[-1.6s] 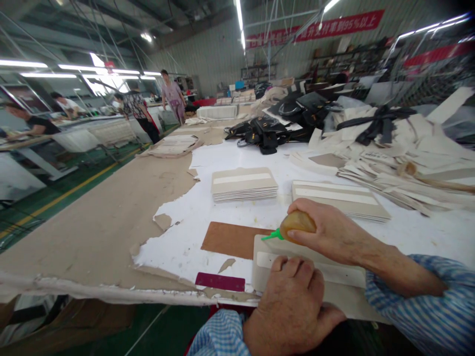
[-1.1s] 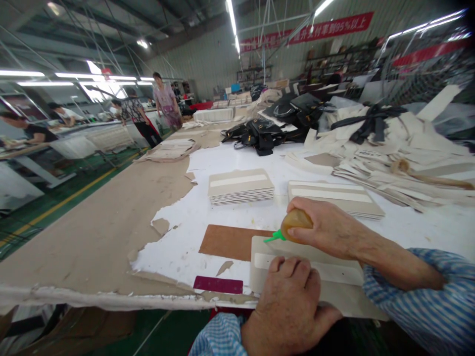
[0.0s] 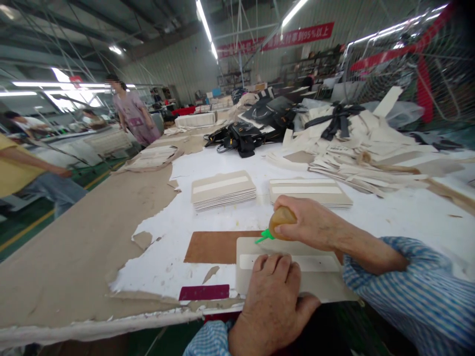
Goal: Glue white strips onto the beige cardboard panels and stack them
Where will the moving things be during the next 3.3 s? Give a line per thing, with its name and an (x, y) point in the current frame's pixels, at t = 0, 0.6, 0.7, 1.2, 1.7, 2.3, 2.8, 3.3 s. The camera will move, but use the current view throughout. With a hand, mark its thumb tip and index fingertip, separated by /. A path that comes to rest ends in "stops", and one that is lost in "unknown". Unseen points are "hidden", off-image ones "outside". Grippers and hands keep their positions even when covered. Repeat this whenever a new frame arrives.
amber glue bottle with green nozzle: (282, 222) (283, 221) (294, 222) (316, 221) (327, 220) (336, 220) (341, 219) (361, 219)
left hand: (319, 300)/(301, 272) (319, 299)/(302, 272) (318, 299)/(302, 273) (316, 297)/(301, 272) (314, 297)/(300, 269) (313, 296)/(300, 269) stops
right hand: (279, 226)/(280, 219) (279, 227)/(280, 218) (288, 227)/(289, 218) (307, 226)/(310, 220) (314, 226)/(318, 219) (322, 225)/(327, 219) (328, 223)/(331, 218) (348, 224)/(351, 217)

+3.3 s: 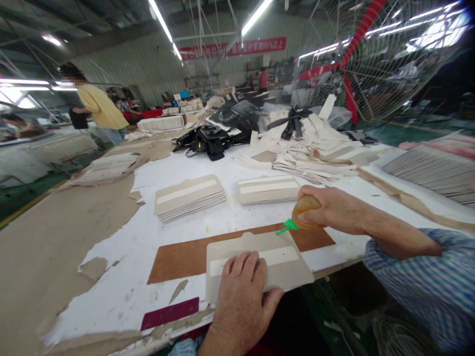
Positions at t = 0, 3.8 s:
amber glue bottle with green nozzle: (306, 213) (375, 194)
left hand: (278, 288)/(268, 264) (229, 260)/(269, 259)
right hand: (301, 216)/(303, 210) (337, 295)/(354, 293)

